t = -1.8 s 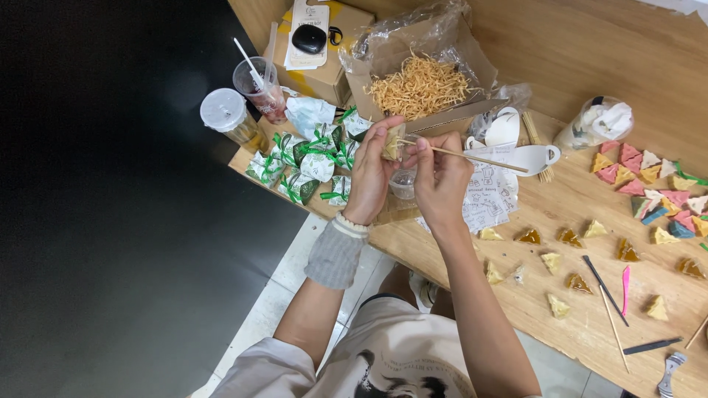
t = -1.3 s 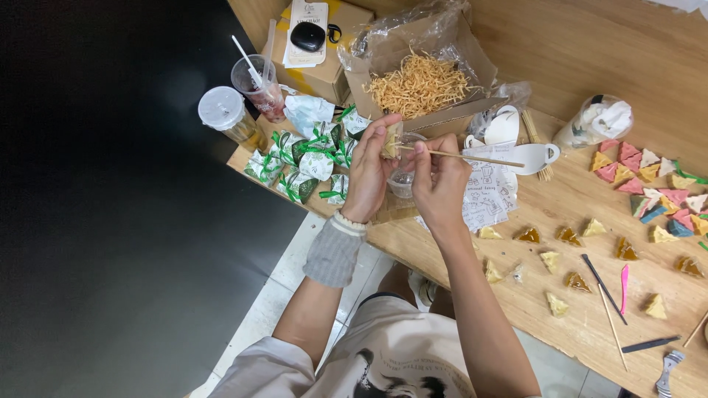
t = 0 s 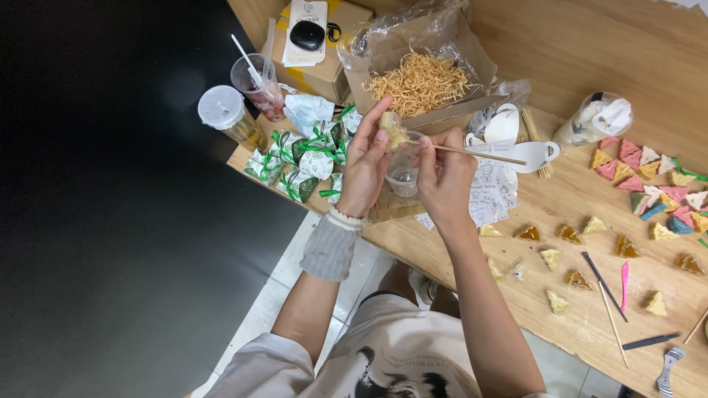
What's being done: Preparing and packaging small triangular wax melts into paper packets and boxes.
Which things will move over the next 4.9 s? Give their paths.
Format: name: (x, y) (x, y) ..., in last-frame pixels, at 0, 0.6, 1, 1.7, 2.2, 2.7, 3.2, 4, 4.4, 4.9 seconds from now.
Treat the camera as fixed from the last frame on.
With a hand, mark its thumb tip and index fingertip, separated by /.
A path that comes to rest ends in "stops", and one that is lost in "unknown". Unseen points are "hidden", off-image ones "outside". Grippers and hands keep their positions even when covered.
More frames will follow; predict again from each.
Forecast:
left hand: (385, 132)/(389, 100) (386, 134)/(387, 99) (386, 134)/(385, 98) (384, 134)/(383, 100) (386, 136)/(385, 101) (371, 123)/(396, 111) (372, 124)/(397, 113) (376, 123)/(401, 115) (374, 122)/(399, 112) (373, 121)/(396, 110)
right hand: (423, 136)/(425, 149) (420, 138)/(418, 153) (423, 138)/(422, 151) (417, 144)/(419, 155) (415, 142)/(418, 153) (420, 131)/(422, 134) (409, 137)/(411, 142) (412, 132)/(414, 139) (411, 138)/(414, 146) (402, 142)/(404, 145)

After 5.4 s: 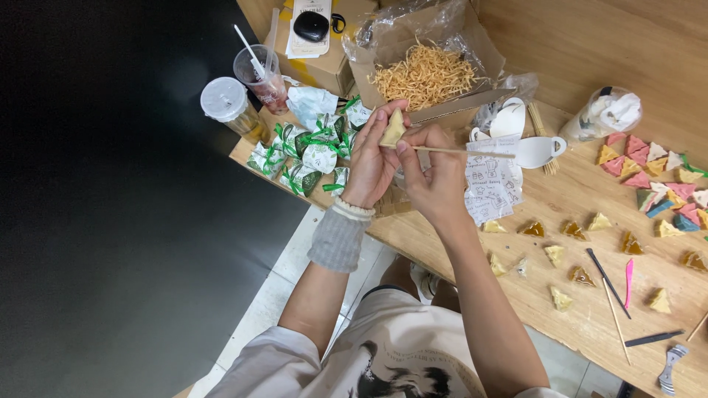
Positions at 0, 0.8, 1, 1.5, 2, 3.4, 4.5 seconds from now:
wooden skewer: (457, 151) (484, 142) (545, 150) (486, 143) (511, 155) (474, 145) (583, 323)
pale yellow triangular wax melt: (393, 130) (402, 130) (420, 140) (423, 148) (420, 126) (474, 132) hidden
left hand: (378, 112)/(403, 102) (389, 114)/(406, 98) (423, 143)/(419, 108) (417, 161)/(428, 121) (410, 133)/(406, 119) (401, 139)/(407, 131) (439, 195)/(440, 190)
right hand: (402, 143)/(408, 146) (440, 131)/(441, 137) (499, 130)/(500, 135) (452, 138)/(445, 139) (496, 145)/(480, 139) (444, 143)/(479, 108) (569, 327)/(597, 308)

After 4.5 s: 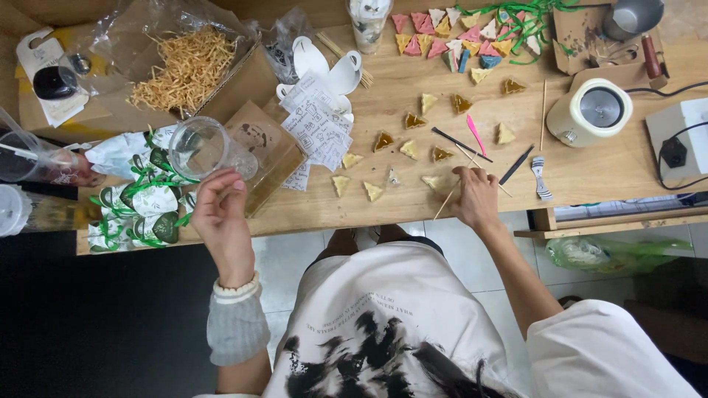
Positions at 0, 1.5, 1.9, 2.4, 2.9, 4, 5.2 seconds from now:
wooden skewer: (455, 189) (295, 125) (298, 129) (305, 119) (302, 120) (302, 128) (299, 136)
pale yellow triangular wax melt: (433, 182) (273, 162) (272, 162) (269, 160) (269, 157) stops
left hand: (241, 183)/(238, 179) (184, 169)/(231, 160) (185, 167)/(231, 156) (186, 164)/(230, 159) (188, 162)/(231, 156) (189, 160)/(229, 153) (188, 160)/(226, 150)
right hand: (449, 198)/(456, 171) (238, 147)/(237, 146) (237, 150)/(239, 152) (240, 141)/(237, 144) (241, 142)/(238, 147) (242, 149)/(243, 155) (234, 153)/(234, 159)

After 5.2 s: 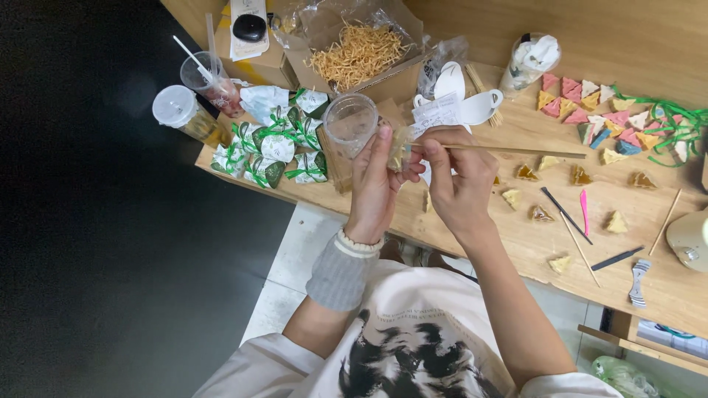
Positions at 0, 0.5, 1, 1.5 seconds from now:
wooden skewer: (496, 149) (491, 139) (468, 165) (464, 159)
right hand: (430, 139)/(423, 144) (426, 142)/(424, 150) (414, 153)/(414, 154) (414, 155)/(413, 155)

